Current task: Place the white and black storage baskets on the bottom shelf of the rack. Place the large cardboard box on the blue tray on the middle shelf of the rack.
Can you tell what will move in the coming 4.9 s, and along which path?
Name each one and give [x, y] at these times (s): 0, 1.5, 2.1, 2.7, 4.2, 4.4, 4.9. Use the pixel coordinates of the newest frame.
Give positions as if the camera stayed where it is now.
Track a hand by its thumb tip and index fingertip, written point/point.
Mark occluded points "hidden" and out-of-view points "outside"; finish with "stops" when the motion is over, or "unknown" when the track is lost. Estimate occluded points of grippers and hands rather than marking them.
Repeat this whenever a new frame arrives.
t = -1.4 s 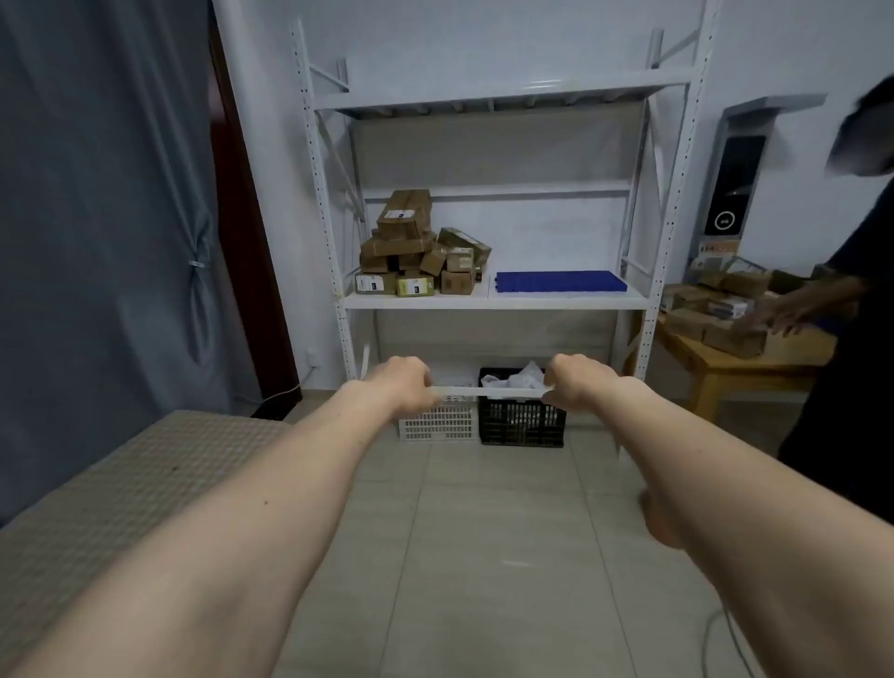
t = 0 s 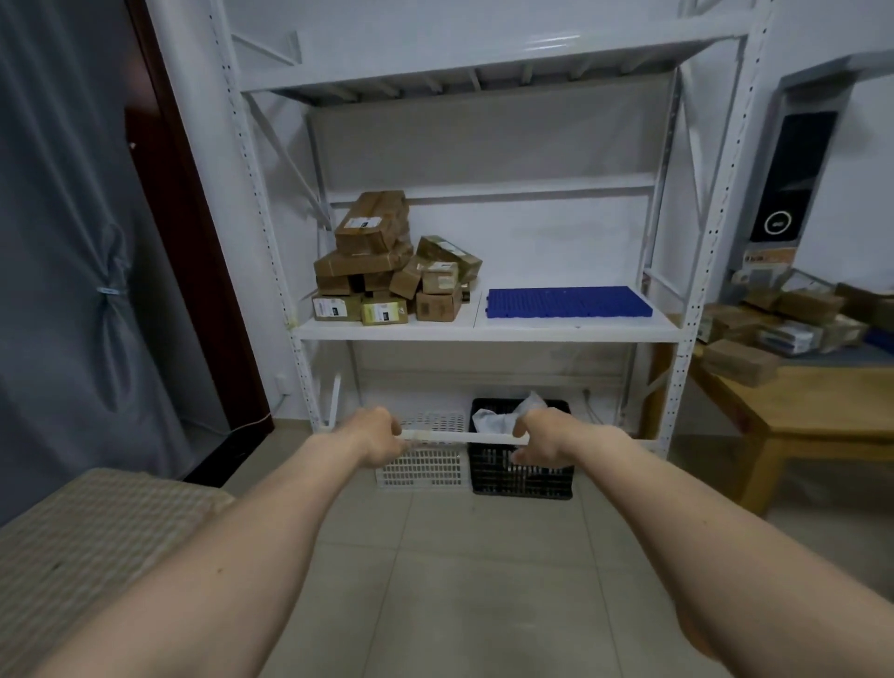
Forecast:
long cardboard box with orange tape: [373, 224] [373, 224] [373, 224] [373, 224] [425, 211] [444, 213] [506, 236]
left hand: [414, 442]/[400, 431] [400, 306]/[394, 304] [367, 255]/[368, 257] [331, 229]/[329, 238] [401, 211]/[404, 208] [422, 212]/[425, 209] [484, 232]/[487, 232]
right hand: [512, 454]/[518, 434] [423, 307]/[424, 299] [408, 268]/[408, 269] [393, 226]/[395, 233] [444, 210]/[437, 212] [463, 212]/[457, 215] [527, 232]/[521, 235]

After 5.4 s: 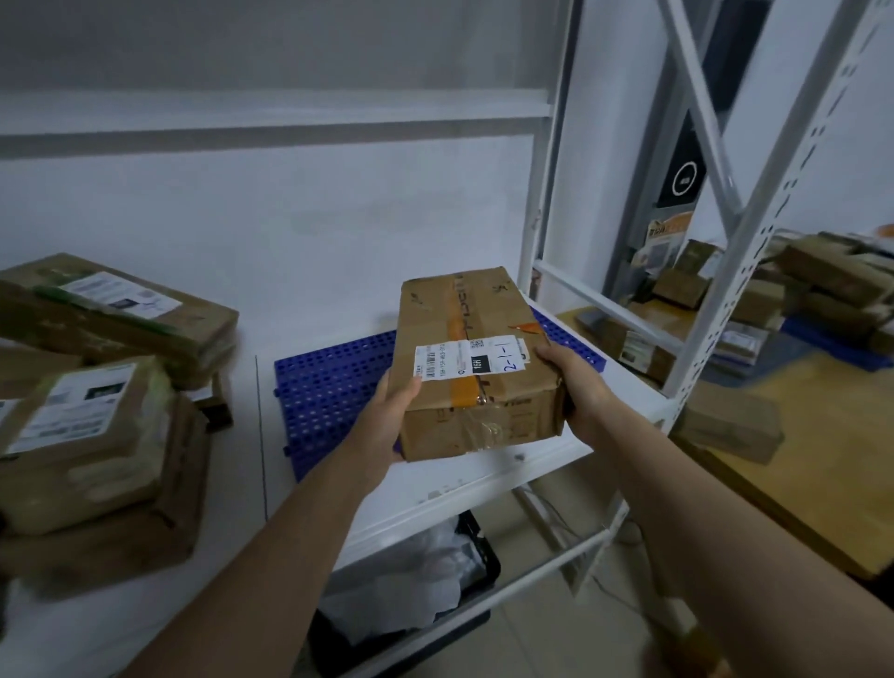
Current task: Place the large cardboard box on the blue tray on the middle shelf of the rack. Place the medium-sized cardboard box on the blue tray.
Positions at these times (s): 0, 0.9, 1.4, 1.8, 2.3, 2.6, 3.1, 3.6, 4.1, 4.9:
long cardboard box with orange tape: [472, 363] [516, 314] [543, 306] [559, 306] [565, 304] [564, 303] [505, 317] stops
left hand: [418, 376]/[415, 361] [498, 331]/[472, 327] [520, 331]/[502, 323] [535, 328]/[517, 323] [537, 328]/[518, 324] [520, 319]/[488, 315] [451, 381]/[426, 372] [239, 550]/[192, 540] outside outside
right hand: [537, 346]/[526, 352] [565, 314]/[557, 314] [577, 300]/[578, 317] [588, 302]/[583, 316] [592, 302]/[585, 317] [575, 305]/[581, 304] [489, 348]/[476, 332] [326, 465]/[303, 430] outside outside

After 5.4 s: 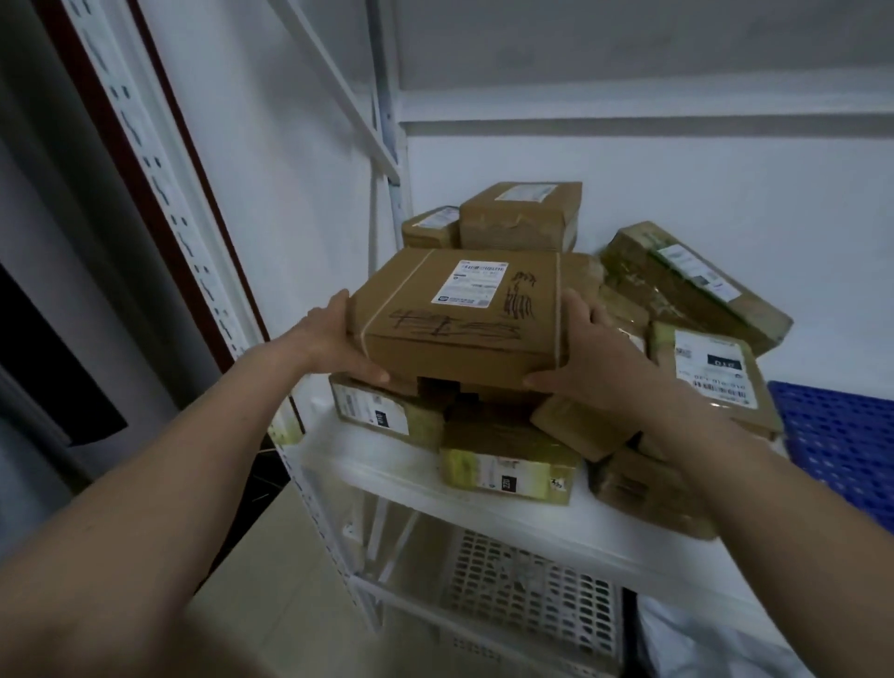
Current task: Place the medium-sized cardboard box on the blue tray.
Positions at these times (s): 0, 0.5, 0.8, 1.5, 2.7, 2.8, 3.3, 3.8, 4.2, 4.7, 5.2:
flat strapped cardboard box with scribbles: [468, 313] [461, 312] [449, 286] [774, 275] outside outside outside outside outside stops
left hand: [391, 380]/[348, 291] [384, 380]/[353, 297] [359, 351]/[329, 266] [638, 338]/[605, 225] outside/[882, 435] outside/[871, 432] outside/[847, 454] [839, 474]/[803, 481] [871, 496]/[836, 498] [879, 501]/[833, 481] [886, 502]/[836, 481]
right hand: [520, 385]/[558, 285] [492, 387]/[543, 297] [463, 378]/[528, 290] outside outside outside outside outside outside outside outside

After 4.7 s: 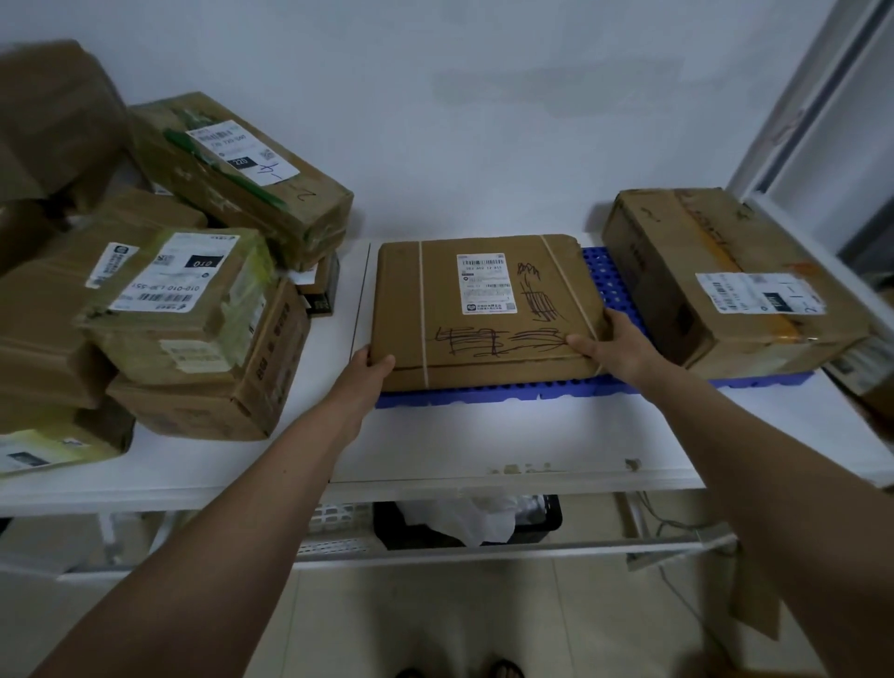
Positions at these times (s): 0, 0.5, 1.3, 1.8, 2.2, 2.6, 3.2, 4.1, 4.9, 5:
long cardboard box with orange tape: [729, 282] [729, 282] [729, 282] [720, 279] [722, 280] [716, 281] [709, 270] [673, 242] stops
flat strapped cardboard box with scribbles: [486, 310] [487, 311] [489, 310] [489, 310] [489, 310] [489, 310] [489, 310] [489, 310] [453, 304] [453, 303]
left hand: [390, 356]/[380, 345] [392, 355]/[380, 344] [514, 323]/[501, 265] [725, 375]/[697, 301] [741, 376]/[697, 311] [752, 356]/[691, 316] [650, 282]/[629, 252] [572, 280]/[554, 239] [422, 349]/[376, 341] [404, 333]/[370, 338]
right hand: [564, 338]/[594, 312] [563, 341]/[597, 316] [636, 299]/[640, 305] [759, 307]/[824, 287] [768, 310]/[834, 297] [762, 310]/[835, 299] [757, 303]/[805, 292] [649, 262]/[654, 248] [534, 332]/[530, 290] [525, 326]/[514, 295]

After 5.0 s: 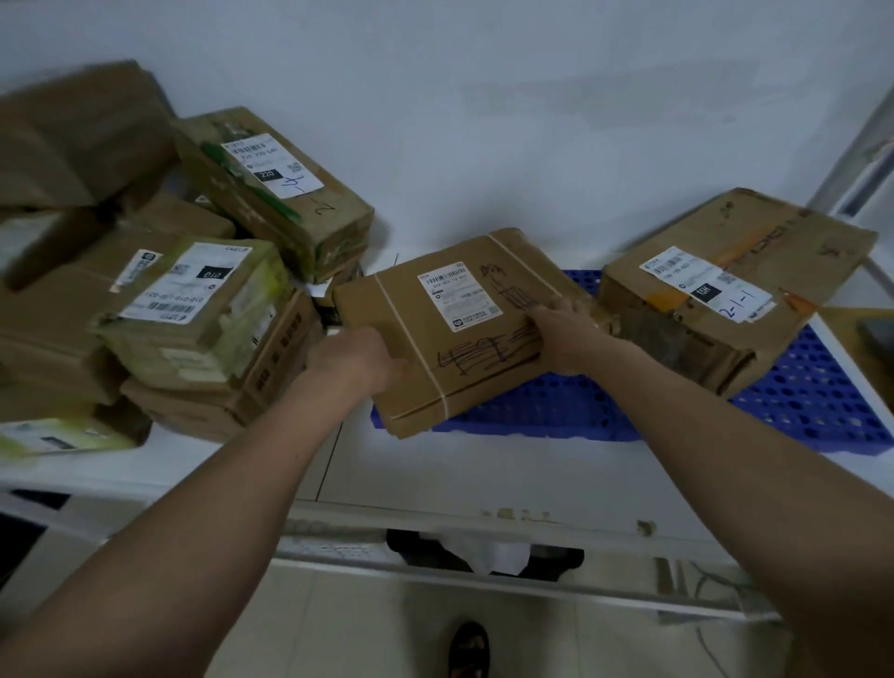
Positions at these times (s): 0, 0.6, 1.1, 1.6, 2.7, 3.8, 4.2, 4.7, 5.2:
long cardboard box with orange tape: [733, 284] [733, 284] [733, 284] [733, 284] [733, 284] [685, 267] [674, 271] [670, 272] [669, 280]
flat strapped cardboard box with scribbles: [461, 327] [464, 325] [455, 324] [489, 323] [470, 325] stops
left hand: [405, 355]/[372, 357] [425, 287]/[383, 277] [411, 315]/[374, 318] [418, 327]/[407, 331] [545, 314]/[533, 260] [624, 295]/[618, 254] [631, 265]/[579, 242] [630, 269]/[570, 244] [631, 276]/[573, 249]
right hand: [538, 357]/[531, 322] [527, 339]/[585, 338] [528, 305]/[539, 294] [550, 331]/[567, 338] [628, 283]/[621, 277] [846, 233]/[839, 254] [837, 248]/[810, 273] [831, 259]/[806, 280] [839, 263]/[812, 286]

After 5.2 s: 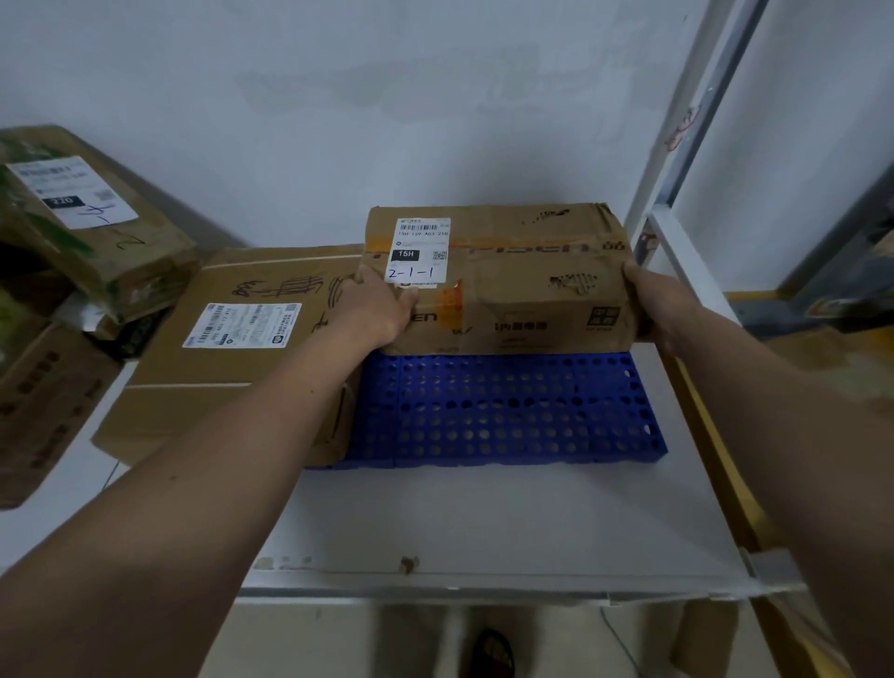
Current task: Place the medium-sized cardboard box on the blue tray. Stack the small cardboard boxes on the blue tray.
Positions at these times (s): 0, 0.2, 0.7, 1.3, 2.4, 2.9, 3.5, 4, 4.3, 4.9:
long cardboard box with orange tape: [500, 280] [503, 283] [500, 285] [495, 289] [531, 266] stops
small cardboard box with green tape: [87, 217] [87, 217] [87, 217] [87, 217] [87, 217] [87, 217] [90, 217] [118, 226] [126, 230] [179, 220]
left hand: [414, 288]/[360, 259] [413, 295]/[362, 266] [413, 300]/[362, 279] [439, 285]/[377, 267] [168, 344]/[162, 337] outside outside outside outside/[19, 172] outside
right hand: [622, 264]/[609, 286] [621, 268]/[605, 291] [622, 271]/[607, 295] [621, 272]/[613, 301] [313, 304]/[316, 325] [68, 393]/[79, 404] [13, 325]/[91, 264] [30, 274]/[96, 207] [77, 266]/[125, 182] [112, 275]/[84, 129]

